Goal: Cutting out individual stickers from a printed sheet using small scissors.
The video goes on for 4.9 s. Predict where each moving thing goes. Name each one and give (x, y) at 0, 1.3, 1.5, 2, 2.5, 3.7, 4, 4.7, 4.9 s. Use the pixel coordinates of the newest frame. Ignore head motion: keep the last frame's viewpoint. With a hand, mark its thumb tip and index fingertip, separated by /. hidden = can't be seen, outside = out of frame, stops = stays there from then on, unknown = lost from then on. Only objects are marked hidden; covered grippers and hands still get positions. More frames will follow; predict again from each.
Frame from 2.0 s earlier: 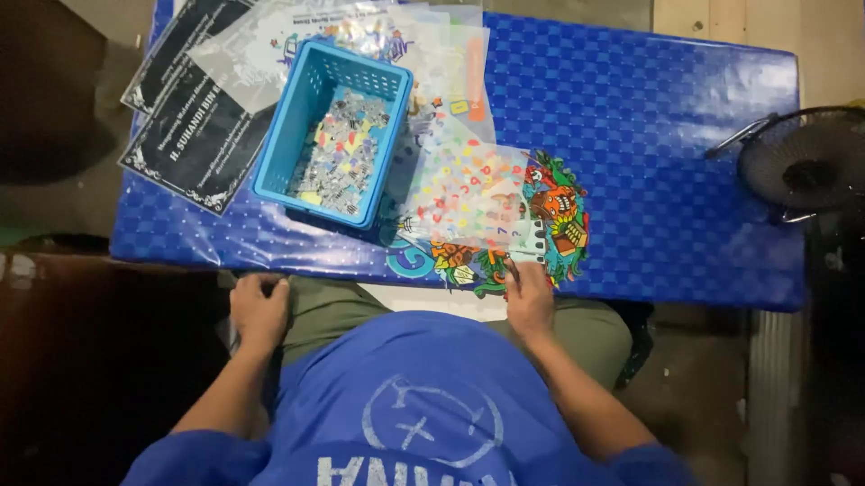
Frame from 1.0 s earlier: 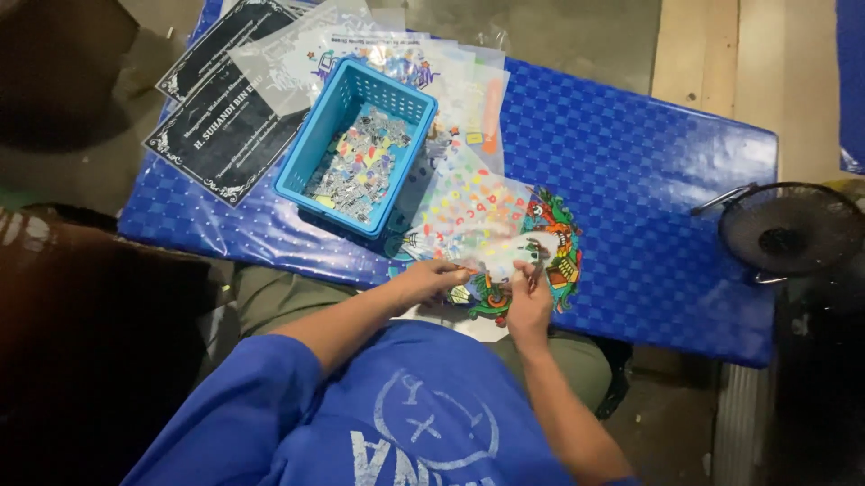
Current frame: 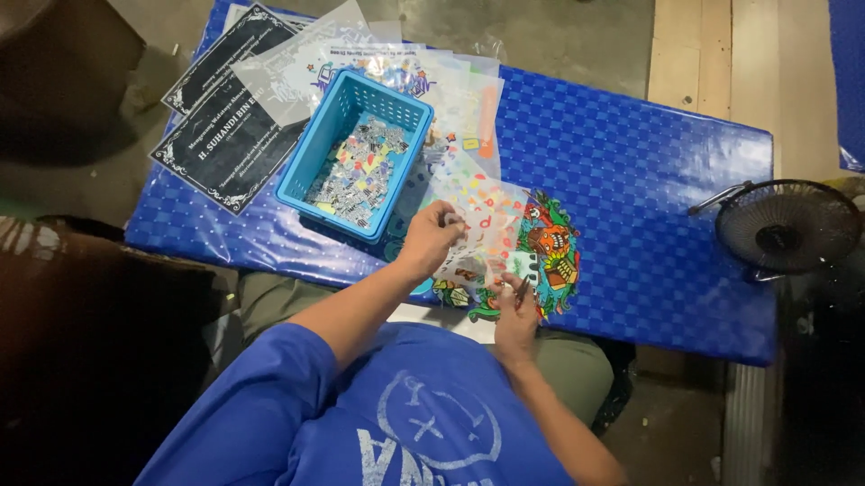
translucent sheet of colorful letter stickers: (478, 251) (489, 231) (483, 239) (487, 237) (486, 239) (466, 218) (468, 222) stops
small red-handled scissors: (522, 290) (523, 259) (526, 266) (514, 266) (515, 270) (487, 273) (481, 277) (494, 263) (494, 263)
left hand: (462, 229)/(462, 222) (488, 251)/(485, 241) (474, 239)/(469, 239) (481, 243)/(476, 240) (481, 250)/(475, 244) (467, 229)/(472, 229) (469, 234)/(471, 232) (486, 248)/(484, 241) (481, 246)/(480, 246)
right hand: (507, 290)/(504, 275) (501, 256)/(489, 249) (517, 256)/(508, 240) (499, 260)/(492, 269) (498, 262)/(491, 276) (489, 274)/(469, 270) (492, 270)/(464, 295) (499, 269)/(477, 276) (499, 270)/(478, 277)

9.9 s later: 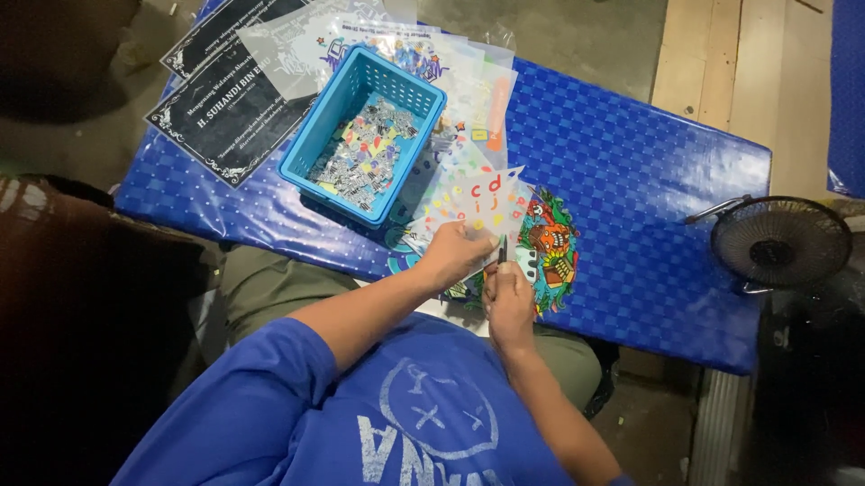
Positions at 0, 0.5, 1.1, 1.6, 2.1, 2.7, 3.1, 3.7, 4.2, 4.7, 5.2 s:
translucent sheet of colorful letter stickers: (477, 219) (477, 219) (480, 220) (481, 220) (480, 221) (481, 222) (484, 223) (485, 224) (488, 230) stops
left hand: (491, 244)/(485, 246) (491, 245)/(485, 248) (493, 248)/(489, 248) (493, 249)/(489, 248) (492, 250)/(487, 251) (493, 253)/(489, 253) (496, 253)/(488, 254) (495, 254)/(488, 255) (493, 259)/(489, 256) (480, 244)/(475, 240) (467, 235)/(474, 220)

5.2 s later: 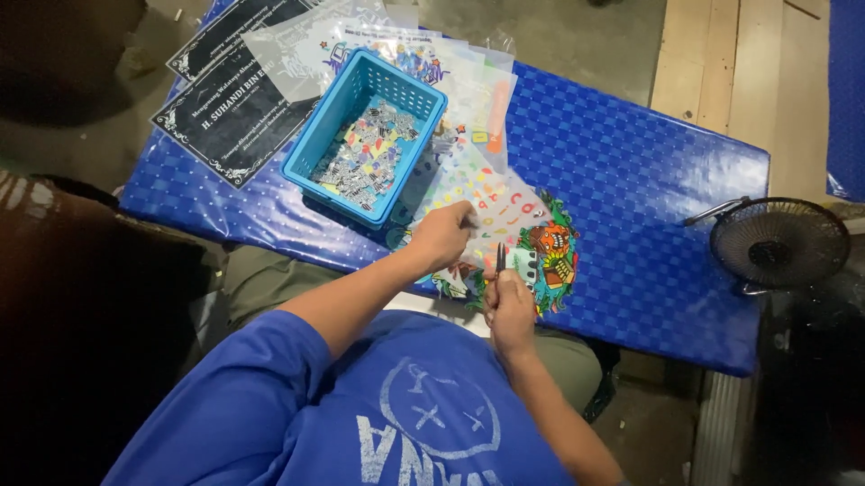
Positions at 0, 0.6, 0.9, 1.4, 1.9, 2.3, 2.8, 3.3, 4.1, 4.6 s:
translucent sheet of colorful letter stickers: (489, 229) (483, 243) (482, 243) (484, 253) (485, 252) (486, 248) (487, 247) (487, 248) (487, 247) (482, 257)
small red-handled scissors: (500, 263) (489, 266) (484, 269) (481, 273) (483, 269) (485, 267) (485, 267) (486, 268) (486, 268) (544, 268)
left hand: (466, 234)/(474, 219) (473, 236)/(469, 226) (472, 234)/(468, 231) (469, 235)/(468, 238) (472, 242)/(470, 242) (473, 240)/(472, 240) (474, 239)/(476, 238) (475, 240)/(476, 239) (473, 239)/(475, 238) (467, 250)/(465, 246)
right hand: (504, 274)/(484, 278) (494, 274)/(473, 276) (488, 276)/(469, 287) (488, 279)/(468, 286) (488, 278)/(470, 285) (488, 279)/(470, 285) (489, 277)/(471, 284) (490, 277)/(472, 287) (490, 277)/(472, 285) (529, 264)/(523, 266)

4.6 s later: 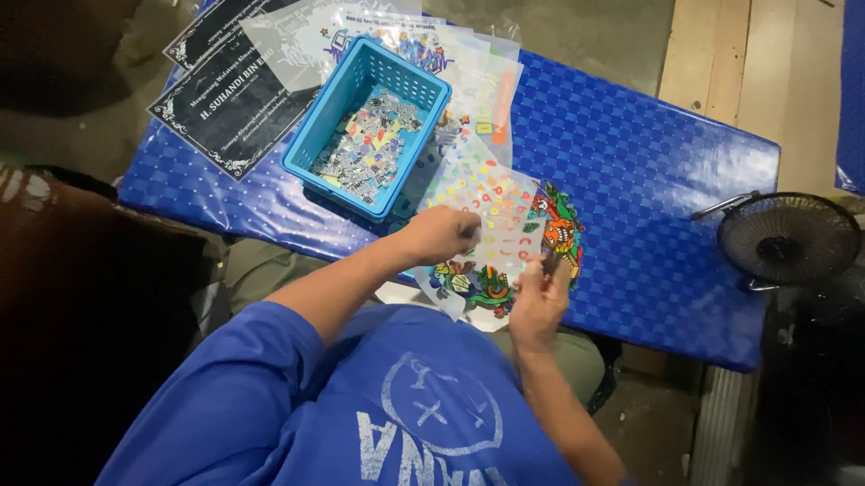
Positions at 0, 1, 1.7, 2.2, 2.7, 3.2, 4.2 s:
translucent sheet of colorful letter stickers: (487, 252) (489, 243) (485, 252) (485, 242) (485, 242) (482, 234) (490, 239)
small red-handled scissors: (550, 265) (533, 252) (533, 259) (536, 259) (535, 262) (557, 266) (488, 259)
left hand: (471, 244)/(469, 240) (481, 205)/(483, 195) (481, 234)/(481, 237) (484, 240)/(479, 239) (483, 242)/(479, 246) (478, 235)/(475, 240) (485, 235)/(483, 243)
right hand: (535, 260)/(528, 262) (517, 257)/(509, 255) (514, 261)/(509, 258) (517, 259)/(511, 256) (517, 265)/(513, 261) (546, 261)/(530, 256) (492, 267)/(474, 274)

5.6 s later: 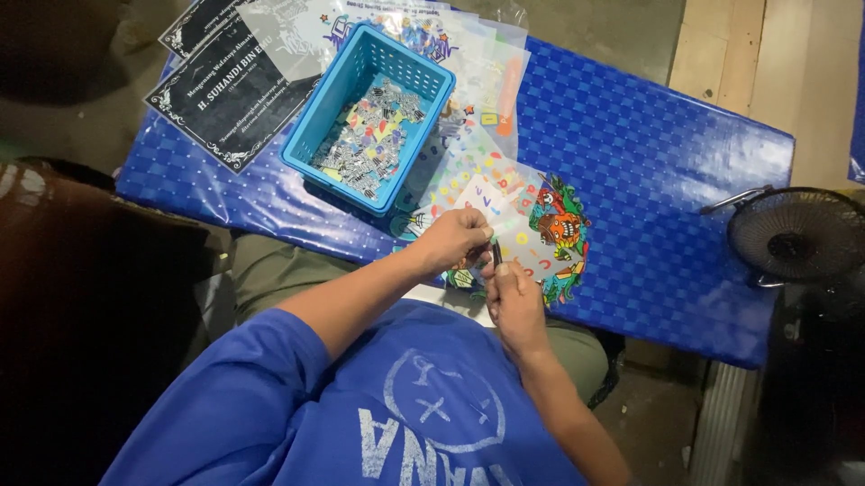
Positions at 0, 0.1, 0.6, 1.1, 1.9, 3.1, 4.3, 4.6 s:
translucent sheet of colorful letter stickers: (500, 238) (500, 238) (500, 238) (500, 236) (500, 235) (497, 238) (495, 205) (490, 219)
small red-handled scissors: (496, 258) (496, 258) (496, 258) (498, 260) (498, 257) (567, 244) (506, 264) (505, 266)
left hand: (492, 236)/(490, 243) (492, 235)/(490, 243) (490, 235)/(487, 242) (493, 235)/(489, 240) (496, 232)/(492, 238) (488, 239)/(492, 194) (488, 229)/(482, 220) (487, 235)/(484, 225)
right hand: (502, 266)/(482, 274) (501, 265)/(482, 275) (501, 266)/(482, 277) (503, 267)/(483, 277) (502, 265)/(482, 276) (549, 242)/(538, 252) (512, 260)/(488, 254) (512, 264)/(489, 260)

